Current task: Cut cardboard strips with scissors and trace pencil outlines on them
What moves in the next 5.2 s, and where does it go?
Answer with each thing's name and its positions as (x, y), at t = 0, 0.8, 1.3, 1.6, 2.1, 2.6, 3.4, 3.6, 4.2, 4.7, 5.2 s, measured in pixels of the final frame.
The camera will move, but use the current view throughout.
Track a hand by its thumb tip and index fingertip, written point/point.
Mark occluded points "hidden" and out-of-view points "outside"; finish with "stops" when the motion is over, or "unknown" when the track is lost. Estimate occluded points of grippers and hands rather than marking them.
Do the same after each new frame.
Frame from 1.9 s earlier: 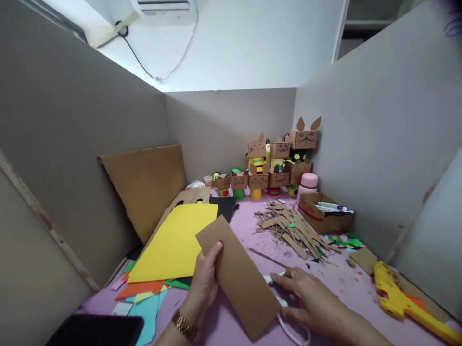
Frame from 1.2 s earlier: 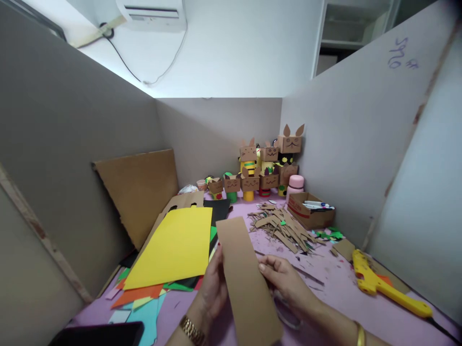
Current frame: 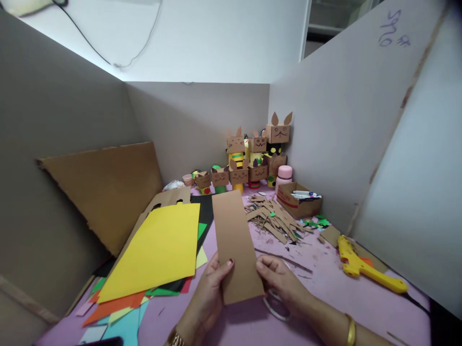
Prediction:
rectangular brown cardboard strip: (237, 247) (229, 243) (246, 257) (252, 258) (258, 260) (244, 241) (232, 263) (240, 275) (258, 328) (258, 337) (258, 328)
white-handled scissors: (273, 305) (273, 305) (273, 305) (273, 305) (273, 305) (273, 305) (269, 288) (290, 293) (269, 282) stops
left hand: (235, 259)/(230, 241) (229, 253)/(224, 241) (245, 264)/(231, 242) (249, 267)/(233, 244) (239, 264)/(230, 241) (207, 243)/(201, 237) (193, 277)/(192, 271) (199, 288)/(199, 279) outside/(208, 341) outside outside/(211, 345)
right hand: (255, 261)/(253, 277) (261, 257)/(251, 241) (262, 262)/(261, 233) (271, 246)/(271, 223) (288, 223)/(286, 229) (277, 233)/(276, 229) (284, 292)/(270, 274) (288, 267)/(280, 266) (306, 313)/(301, 313) (311, 327)/(312, 330) (304, 316)/(304, 314)

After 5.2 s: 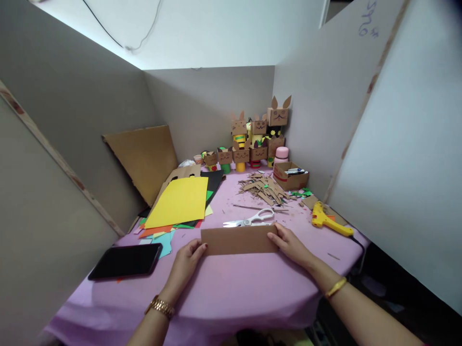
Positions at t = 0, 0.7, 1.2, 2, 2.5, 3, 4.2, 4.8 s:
rectangular brown cardboard strip: (239, 240) (239, 246) (233, 244) (232, 210) (228, 215) (237, 205) (226, 219) (248, 201)
left hand: (210, 245)/(211, 247) (206, 251)/(210, 247) (201, 245)/(202, 243) (229, 200)/(228, 197) (212, 196)/(219, 198) (233, 204)/(239, 205) (205, 194)/(215, 195) (242, 212)/(252, 214)
right hand: (268, 236)/(269, 237) (272, 243)/(275, 248) (265, 238)/(269, 243) (240, 210)/(233, 206) (236, 221)/(230, 218) (244, 208)/(239, 206) (236, 223)/(228, 224) (250, 204)/(250, 200)

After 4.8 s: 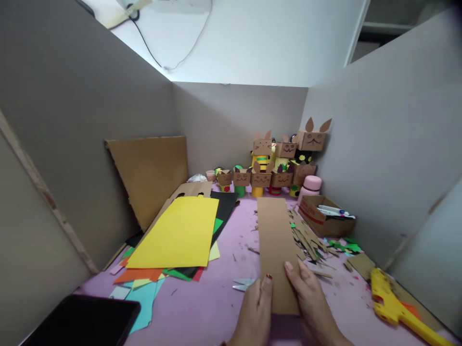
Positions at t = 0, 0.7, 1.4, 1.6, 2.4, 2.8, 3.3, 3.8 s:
rectangular brown cardboard strip: (278, 254) (252, 286) (309, 237) (304, 240) (274, 260) (253, 278) (279, 248) (257, 246)
right hand: (285, 263)/(280, 250) (273, 293)/(257, 285) (307, 250)/(305, 241) (308, 249)/(307, 240) (283, 271)/(275, 258) (266, 291)/(254, 282) (289, 255)/(280, 246) (281, 260)/(277, 269)

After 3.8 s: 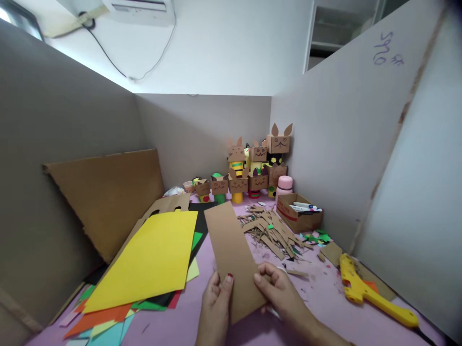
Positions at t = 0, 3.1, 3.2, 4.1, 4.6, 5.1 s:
rectangular brown cardboard strip: (234, 259) (198, 235) stops
white-handled scissors: (271, 310) (245, 287) (245, 287) (243, 286) stops
left hand: (236, 274)/(231, 260) (211, 263)/(202, 248) (213, 263)/(203, 251) (216, 262)/(205, 255) (215, 263)/(204, 254) (213, 267)/(206, 253)
right hand: (256, 270)/(256, 279) (249, 319)/(239, 302) (249, 319)/(239, 303) unknown

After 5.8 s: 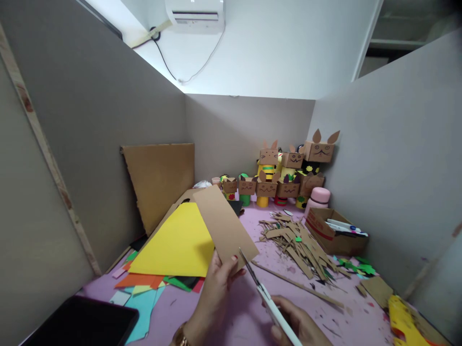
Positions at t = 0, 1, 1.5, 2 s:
left hand: (235, 254)/(233, 241) (237, 257)/(230, 249) stops
right hand: (272, 330)/(257, 309) (276, 318)/(263, 298) (273, 321)/(261, 300) (272, 324)/(261, 303)

